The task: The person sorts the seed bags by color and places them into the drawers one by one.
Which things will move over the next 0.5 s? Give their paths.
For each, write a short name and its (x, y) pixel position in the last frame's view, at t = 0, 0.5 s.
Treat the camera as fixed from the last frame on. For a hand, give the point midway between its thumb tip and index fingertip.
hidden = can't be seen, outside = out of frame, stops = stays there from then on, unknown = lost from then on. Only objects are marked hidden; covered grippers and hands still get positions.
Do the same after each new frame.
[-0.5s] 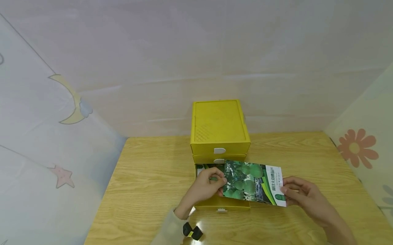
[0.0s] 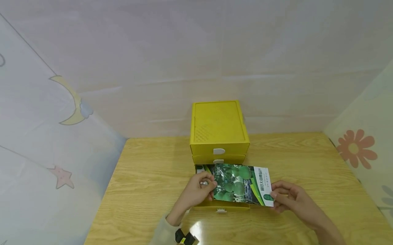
green and white seed packet: (243, 184) (233, 185)
right hand: (275, 194) (264, 196)

